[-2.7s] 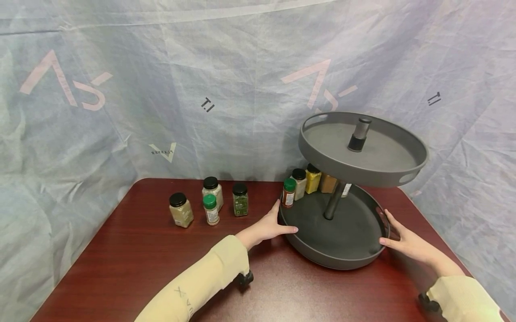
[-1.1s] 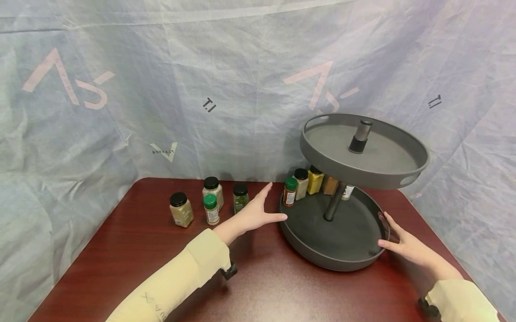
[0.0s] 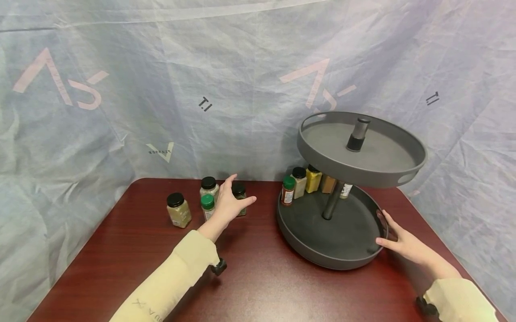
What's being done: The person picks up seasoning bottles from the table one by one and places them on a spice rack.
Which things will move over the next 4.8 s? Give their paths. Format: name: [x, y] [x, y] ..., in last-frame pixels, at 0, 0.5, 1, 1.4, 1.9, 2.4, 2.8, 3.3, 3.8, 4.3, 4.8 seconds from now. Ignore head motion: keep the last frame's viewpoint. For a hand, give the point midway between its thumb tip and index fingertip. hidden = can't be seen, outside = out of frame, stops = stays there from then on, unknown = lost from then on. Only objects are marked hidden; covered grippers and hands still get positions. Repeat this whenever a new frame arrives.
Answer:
black-lidded jar of green herbs: [240, 197] [240, 197] [240, 198] [240, 198] [241, 199] [247, 196] [251, 190] [263, 183] [276, 179] [283, 184] [287, 191]
left hand: [246, 185] [244, 190] [241, 192] [241, 192] [243, 193] [251, 188] [255, 181] [268, 174] [282, 171] [290, 176] [293, 182]

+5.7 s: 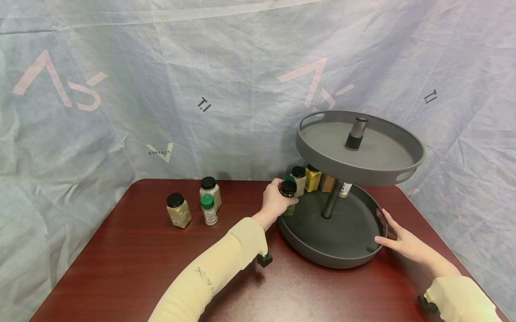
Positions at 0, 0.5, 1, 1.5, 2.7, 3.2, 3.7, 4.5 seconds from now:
left hand: [294, 192] [292, 193] [292, 194] [292, 195] [268, 191] [245, 189] [219, 192] [208, 202]

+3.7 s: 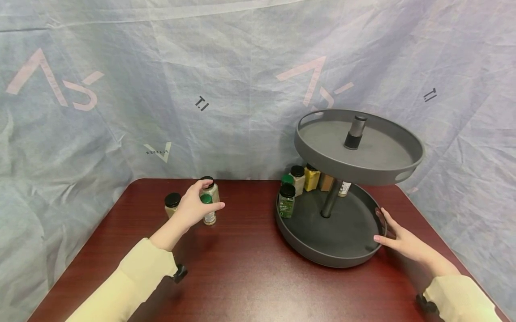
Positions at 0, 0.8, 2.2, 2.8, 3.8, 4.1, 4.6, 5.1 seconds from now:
green-capped bottle of pale seasoning: [208, 209] [208, 209] [209, 211] [216, 208] [234, 195] [239, 191] [255, 188] [273, 190]
left hand: [218, 192] [206, 201] [210, 200] [218, 196] [237, 184] [243, 180] [260, 177] [278, 180]

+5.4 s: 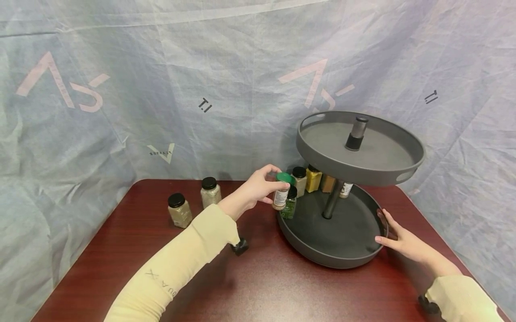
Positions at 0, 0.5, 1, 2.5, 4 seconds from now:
green-capped bottle of pale seasoning: [281, 191] [288, 199] [291, 205] [290, 215] [287, 211]
left hand: [287, 181] [293, 189] [296, 195] [294, 209] [287, 225]

